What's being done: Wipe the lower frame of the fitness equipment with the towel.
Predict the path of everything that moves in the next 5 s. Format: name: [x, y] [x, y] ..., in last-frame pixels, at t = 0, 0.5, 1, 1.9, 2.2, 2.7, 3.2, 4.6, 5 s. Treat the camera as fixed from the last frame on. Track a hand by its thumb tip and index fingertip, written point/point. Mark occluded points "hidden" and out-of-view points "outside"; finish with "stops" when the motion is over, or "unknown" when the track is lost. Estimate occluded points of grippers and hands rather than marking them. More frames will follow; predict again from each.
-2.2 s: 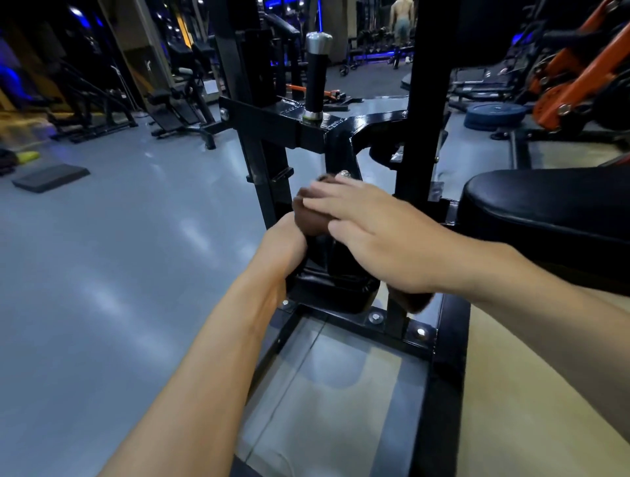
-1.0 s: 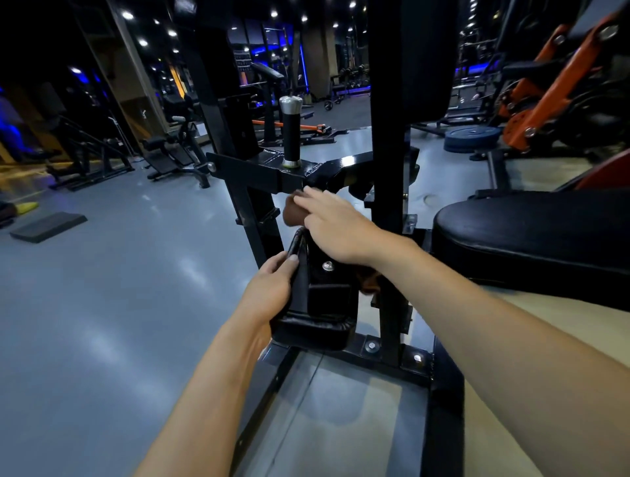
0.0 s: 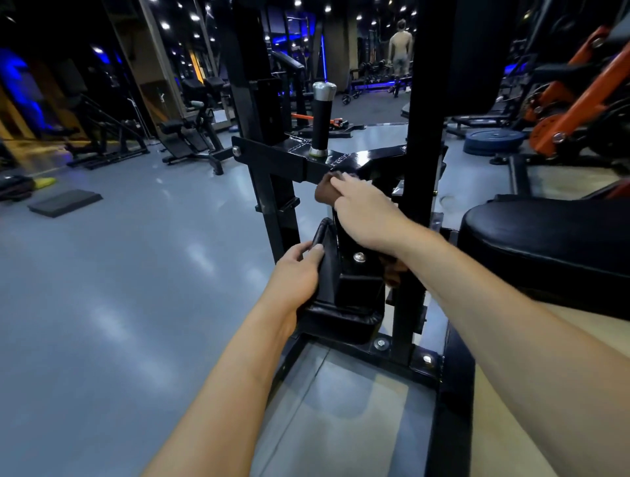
brown towel: [331, 191] [327, 176] [328, 218] [399, 158] outside outside outside outside outside
left hand: [321, 242]/[324, 240] [321, 241]/[324, 237] [320, 245]/[331, 240] [315, 134]/[330, 143] outside/[346, 15] outside outside outside outside
right hand: [350, 198]/[336, 190] [343, 179]/[333, 172] [343, 226]/[320, 205] [396, 117]/[372, 117] outside outside outside outside outside

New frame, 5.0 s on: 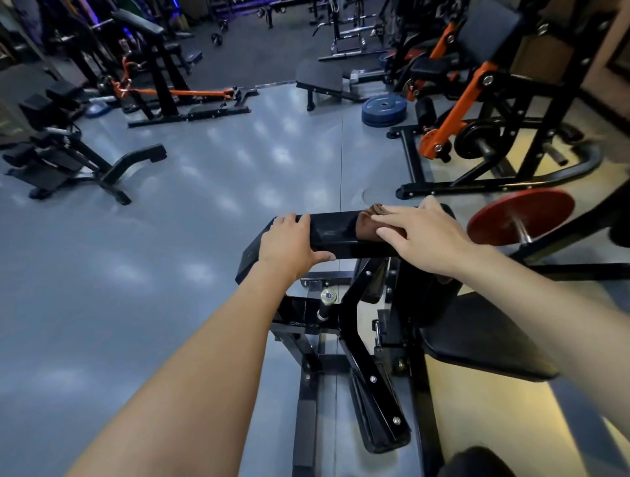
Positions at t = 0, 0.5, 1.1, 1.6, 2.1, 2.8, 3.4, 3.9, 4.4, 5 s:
brown towel: [371, 225] [325, 222] [333, 227] [296, 233] [281, 235] [299, 228] [299, 226] [301, 228] [308, 228] [307, 227]
left hand: [335, 253]/[306, 219] [333, 254]/[304, 219] [285, 239]/[265, 246] [268, 250]/[276, 240] [269, 249]/[271, 239] [258, 254]/[259, 240] stops
right hand: [380, 227]/[371, 214] [330, 225]/[320, 213] [348, 227]/[327, 218] [308, 230]/[288, 222] [291, 235]/[272, 226] [313, 229]/[295, 219] [312, 227]/[298, 219] [315, 225]/[299, 220] [322, 227]/[308, 219] [321, 229]/[303, 221]

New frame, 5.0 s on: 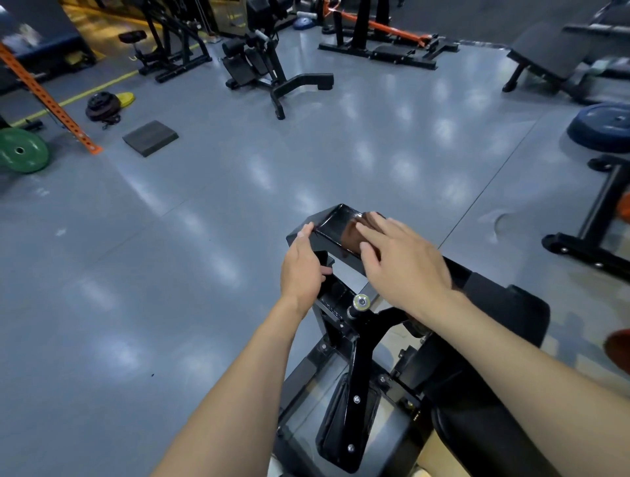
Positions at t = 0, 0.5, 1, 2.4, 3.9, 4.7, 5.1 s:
brown towel: [356, 233] [345, 233] [349, 234] [348, 233] [385, 240] [371, 248] [374, 225]
left hand: [298, 235]/[313, 222] [303, 233]/[314, 220] [303, 232]/[314, 220] [299, 231]/[314, 222] [322, 203]/[329, 211] [318, 227]/[332, 237] [287, 236]/[308, 226]
right hand: [366, 244]/[358, 224] [355, 247]/[352, 226] [360, 252]/[357, 229] [354, 240]/[340, 214] [365, 206]/[336, 227] [349, 247]/[347, 218] [335, 217]/[337, 191]

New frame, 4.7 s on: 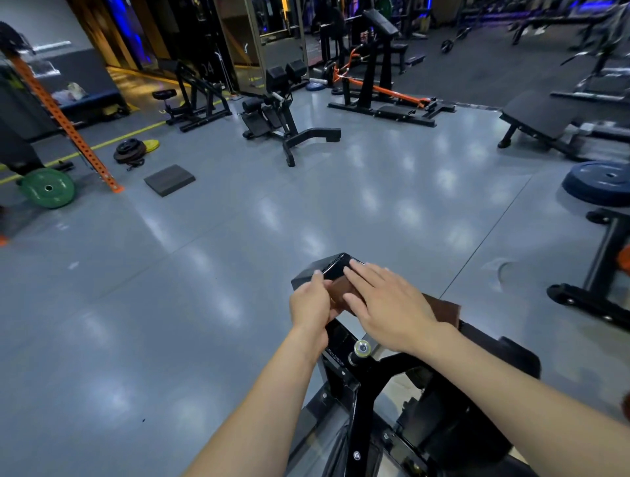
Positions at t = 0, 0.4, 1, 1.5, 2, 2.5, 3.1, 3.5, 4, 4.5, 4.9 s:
brown towel: [369, 295] [372, 274] [357, 275] [368, 279] [411, 314] [362, 270] [345, 255] [348, 260] [347, 255] [340, 254] [337, 258]
left hand: [320, 274]/[333, 283] [292, 281]/[312, 272] [288, 273]/[312, 271] [294, 276]/[314, 272] [296, 276]/[315, 270] [301, 286]/[308, 279] [282, 300]/[301, 291] [277, 302]/[300, 293] [260, 307]/[283, 303] [269, 292]/[290, 287] [270, 296]/[293, 290]
right hand: [349, 293]/[347, 266] [336, 265]/[339, 241] [322, 266]/[326, 248] [333, 271]/[337, 251] [383, 305]/[386, 276] [337, 261]/[339, 247] [301, 270]/[305, 273] [318, 266]/[320, 269] [325, 257]/[329, 258] [293, 268]/[300, 270] [292, 278]/[291, 279]

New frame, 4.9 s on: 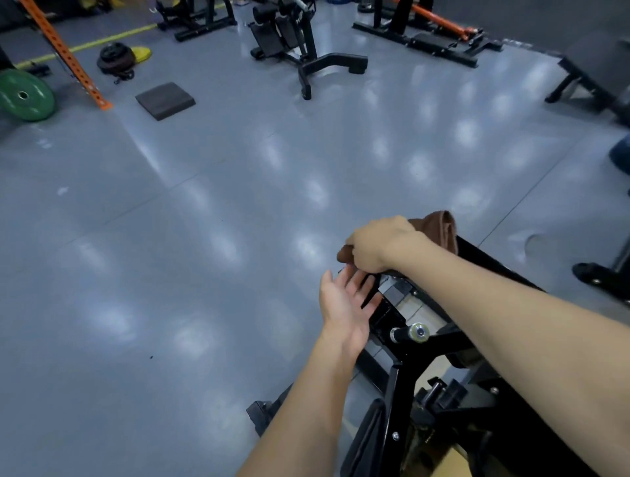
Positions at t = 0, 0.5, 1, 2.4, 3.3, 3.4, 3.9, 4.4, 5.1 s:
brown towel: [423, 232] [460, 216] [512, 266] [519, 308] [510, 285] [504, 285] [552, 311] [435, 258] [434, 252]
left hand: [331, 272]/[356, 264] [338, 275]/[351, 271] [495, 216]/[503, 236] [529, 279]/[505, 289] [450, 297]/[466, 274] [451, 301]/[473, 278] [426, 260]/[412, 247] [387, 257]/[412, 255] [369, 268]/[390, 261]
right hand: [360, 251]/[353, 250] [435, 163]/[428, 186] [540, 189]/[476, 215] [561, 268]/[557, 245] [570, 351]/[550, 309] [552, 310]/[528, 276] [583, 337]/[561, 285] [433, 274]/[433, 234] [445, 273]/[439, 238]

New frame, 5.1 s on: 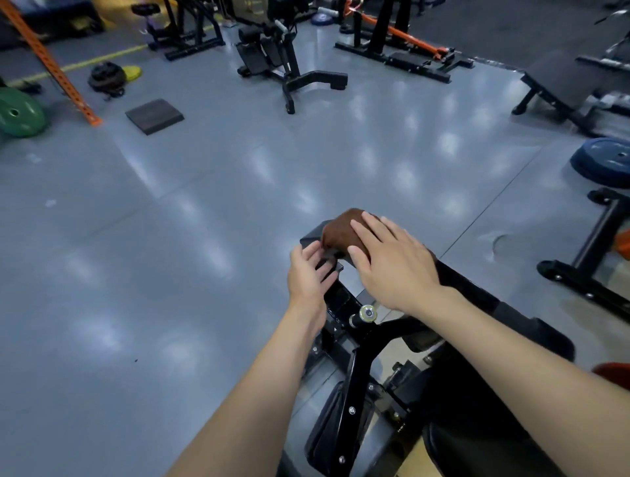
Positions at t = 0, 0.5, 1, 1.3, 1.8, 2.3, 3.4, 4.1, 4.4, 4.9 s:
brown towel: [349, 231] [308, 229] [319, 226] [303, 229] [316, 223] [306, 234] [408, 263] [441, 261] [420, 240] [408, 235]
left hand: [300, 246]/[321, 242] [276, 264]/[292, 260] [276, 246]/[299, 245] [279, 249]/[298, 248] [280, 252]/[295, 253] [279, 250]/[296, 250] [320, 251]/[333, 245] [373, 257]/[342, 246] [383, 263]/[344, 247] [347, 241]/[312, 241]
right hand: [355, 246]/[356, 220] [310, 235]/[315, 242] [318, 230]/[326, 229] [302, 235]/[306, 242] [324, 225]/[325, 225] [311, 233]/[307, 231] [416, 286]/[417, 251] [449, 271]/[447, 265] [443, 239]/[433, 264] [424, 234]/[424, 263]

